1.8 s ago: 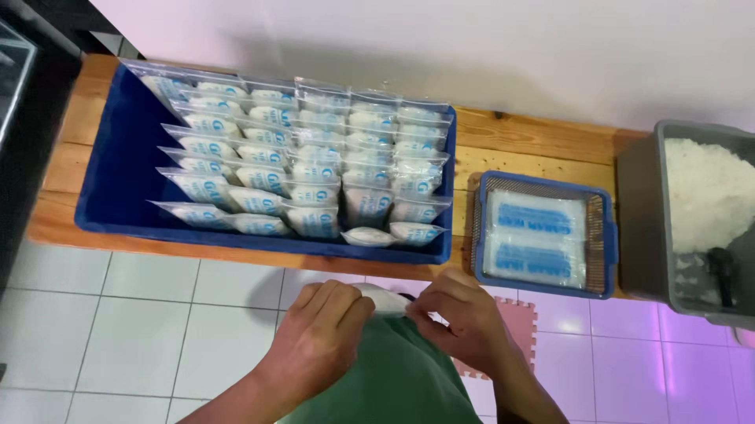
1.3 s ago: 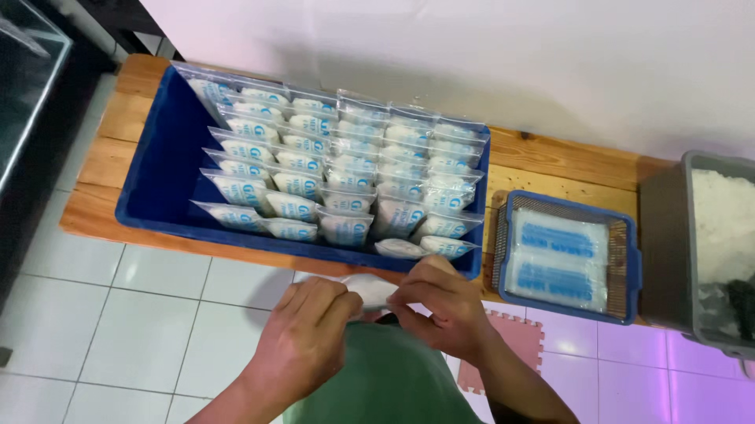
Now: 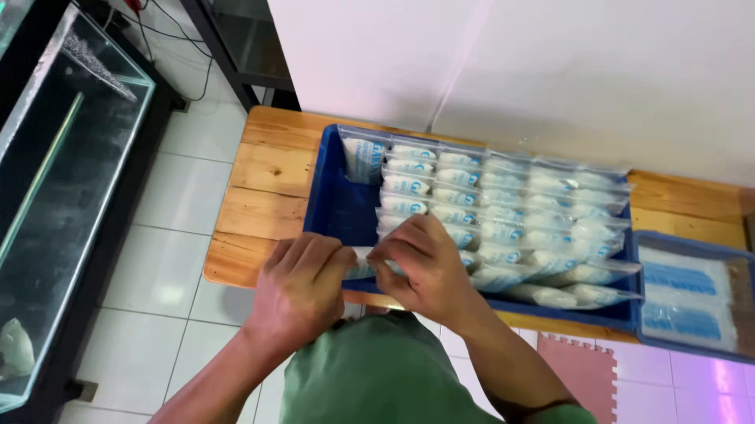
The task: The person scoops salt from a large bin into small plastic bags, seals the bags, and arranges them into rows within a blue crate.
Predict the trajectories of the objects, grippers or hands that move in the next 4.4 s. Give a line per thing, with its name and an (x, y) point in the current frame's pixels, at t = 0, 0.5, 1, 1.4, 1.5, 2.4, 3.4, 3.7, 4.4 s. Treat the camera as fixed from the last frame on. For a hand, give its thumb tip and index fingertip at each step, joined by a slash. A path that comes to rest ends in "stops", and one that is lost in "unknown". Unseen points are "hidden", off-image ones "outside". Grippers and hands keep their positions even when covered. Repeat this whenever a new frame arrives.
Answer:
filled plastic bag of salt: (362, 263) (347, 250) (346, 249) (346, 251) (345, 250) (344, 242) (359, 178) (359, 181) (359, 173)
left hand: (326, 269)/(348, 264) (327, 246)/(336, 252) (340, 237)/(337, 239) (341, 240)/(335, 241) (340, 240)/(333, 242) (323, 227)/(324, 231) (345, 160)/(339, 158) (343, 161)/(341, 157) (405, 246)/(397, 214)
right hand: (374, 257)/(371, 258) (351, 246)/(358, 249) (351, 247)/(355, 245) (347, 243)/(355, 245) (347, 243)/(353, 242) (362, 232)/(369, 235) (375, 162)/(380, 163) (376, 166)/(379, 163) (448, 230)/(435, 218)

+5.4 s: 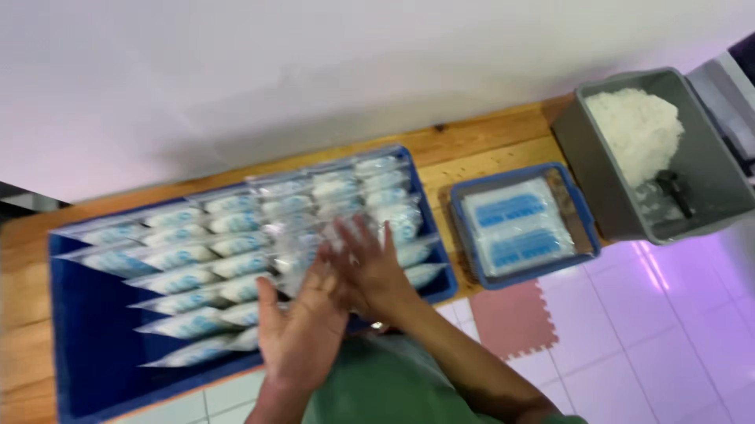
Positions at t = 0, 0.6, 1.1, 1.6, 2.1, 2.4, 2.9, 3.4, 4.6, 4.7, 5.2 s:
clear zip bag with blue print: (510, 208) (510, 208) (510, 208) (510, 208) (501, 209) (514, 206) (606, 192) (687, 177) outside (753, 176) (743, 184)
small black scoop: (672, 191) (672, 191) (672, 191) (672, 191) (672, 191) (672, 191) (672, 191) (672, 191) (643, 187) (644, 187) (638, 192)
left hand: (260, 277)/(332, 245) (415, 321)/(420, 303) (492, 306)/(492, 300) (518, 268)/(515, 266) (520, 260)/(515, 259) (521, 265)/(516, 260) (614, 210)/(619, 161) (675, 211)/(695, 165) outside/(698, 156) outside/(693, 159) (744, 204)/(711, 164)
right hand: (333, 289)/(324, 245) (443, 277)/(443, 275) (507, 270)/(505, 264) (536, 219)/(537, 219) (532, 206)/(536, 186) (545, 199)/(546, 190) (615, 201)/(614, 193) (706, 180)/(695, 180) (655, 198)/(651, 211) (657, 199)/(658, 212) (668, 200)/(660, 195)

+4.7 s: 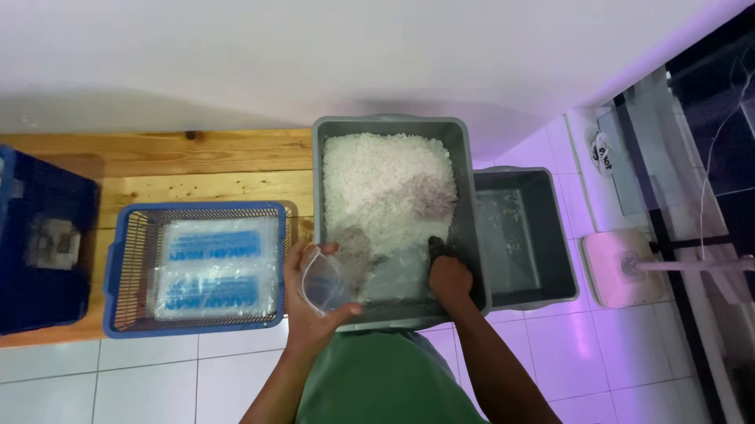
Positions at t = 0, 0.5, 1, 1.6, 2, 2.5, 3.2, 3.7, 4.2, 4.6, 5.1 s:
clear zip bag with blue print: (327, 281) (363, 286) (367, 286) (355, 290) (375, 277) (365, 275) (350, 271) (347, 273) (339, 273) (342, 277) (344, 284)
small black scoop: (438, 250) (429, 255) (420, 250) (421, 252) (440, 252) (368, 274) (439, 231) (448, 292) (456, 274) (450, 264) (421, 260)
left hand: (359, 311)/(304, 240) (393, 309)/(364, 249) (405, 314)/(353, 261) (390, 316)/(361, 259) (403, 302)/(378, 245) (397, 285)/(375, 241) (383, 290)/(349, 248) (383, 291)/(352, 248) (372, 290)/(323, 233) (376, 296)/(348, 253) (374, 307)/(354, 260)
right hand: (438, 268)/(439, 282) (444, 272)/(449, 264) (439, 262)/(441, 253) (443, 262)/(441, 252) (485, 259)/(470, 244) (385, 273)/(380, 265) (459, 236)/(461, 226) (442, 267)/(449, 276) (446, 250)/(453, 251) (441, 248)/(444, 243) (434, 261)/(438, 256)

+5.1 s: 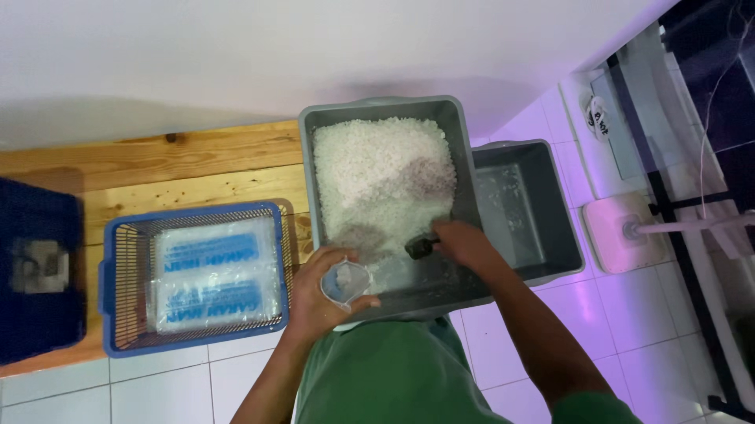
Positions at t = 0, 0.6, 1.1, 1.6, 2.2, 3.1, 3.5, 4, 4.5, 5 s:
clear zip bag with blue print: (346, 283) (346, 279) (360, 273) (366, 267) (356, 280) (369, 277) (372, 275) (359, 276) (350, 281) (369, 276)
small black scoop: (422, 246) (388, 241) (433, 240) (380, 265) (421, 251) (441, 236) (395, 266) (429, 237) (374, 260) (441, 240)
left hand: (379, 303)/(354, 257) (386, 293)/(354, 248) (394, 289)/(363, 245) (397, 280)/(371, 238) (396, 287)/(359, 259) (403, 287)/(369, 251) (405, 283)/(372, 246) (392, 285)/(357, 255) (388, 291)/(355, 254) (403, 289)/(369, 254)
right hand: (435, 247)/(439, 241) (401, 246)/(407, 243) (461, 236)/(463, 237) (396, 272)/(418, 275) (444, 251)/(448, 253) (467, 230)/(468, 225) (420, 269)/(445, 268) (452, 237)/(464, 231) (379, 258)/(386, 262) (465, 230)/(468, 225)

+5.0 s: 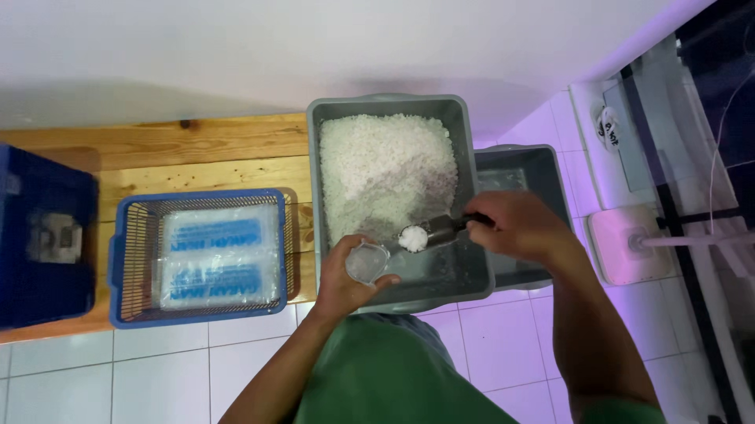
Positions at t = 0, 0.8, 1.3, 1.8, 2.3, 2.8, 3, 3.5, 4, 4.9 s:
clear zip bag with blue print: (367, 263) (358, 257) (350, 259) (365, 260) (361, 262) (345, 259) (346, 261) (357, 265) (359, 263) (351, 270)
small black scoop: (439, 231) (431, 229) (433, 231) (436, 234) (387, 253) (407, 271) (411, 265) (424, 246) (378, 257) (372, 243)
left hand: (399, 277)/(368, 241) (390, 267)/(356, 233) (382, 269)/(352, 236) (395, 271)/(365, 237) (397, 269)/(366, 232) (378, 266)/(344, 235) (377, 270)/(345, 238) (389, 276)/(358, 243) (394, 269)/(367, 234) (384, 276)/(353, 245)
right hand: (462, 221)/(466, 218) (452, 227)/(462, 223) (370, 267)/(376, 265) (458, 223)/(468, 226) (411, 261)/(432, 263) (419, 266)/(429, 271) (371, 276)/(379, 281) (446, 240)/(447, 238) (408, 263)/(421, 267) (384, 243)/(390, 244)

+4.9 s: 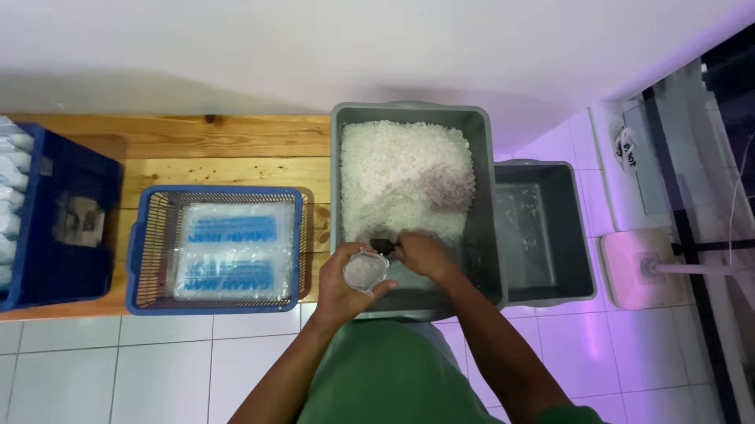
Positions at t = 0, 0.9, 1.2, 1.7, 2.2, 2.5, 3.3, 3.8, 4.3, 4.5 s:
clear zip bag with blue print: (365, 271) (377, 267) (376, 267) (368, 269) (375, 270) (379, 266) (367, 267) (369, 273) (380, 270) (376, 269)
small black scoop: (383, 246) (401, 261) (434, 236) (382, 243) (442, 233) (425, 251) (412, 256) (405, 255) (429, 252) (405, 261)
left hand: (396, 280)/(368, 246) (411, 277)/(385, 240) (407, 279)/(379, 243) (400, 279)/(371, 244) (404, 282)/(377, 248) (409, 278)/(383, 242) (396, 277)/(371, 245) (399, 283)/(371, 251) (409, 281)/(383, 245) (410, 278)/(384, 241)
right hand: (396, 247)/(402, 249) (423, 269)/(443, 270) (461, 241)/(474, 240) (395, 247)/(403, 249) (468, 233)/(465, 225) (448, 251)/(472, 252) (426, 254)/(435, 259) (420, 253)/(421, 249) (449, 254)/(467, 248) (423, 272)/(446, 270)

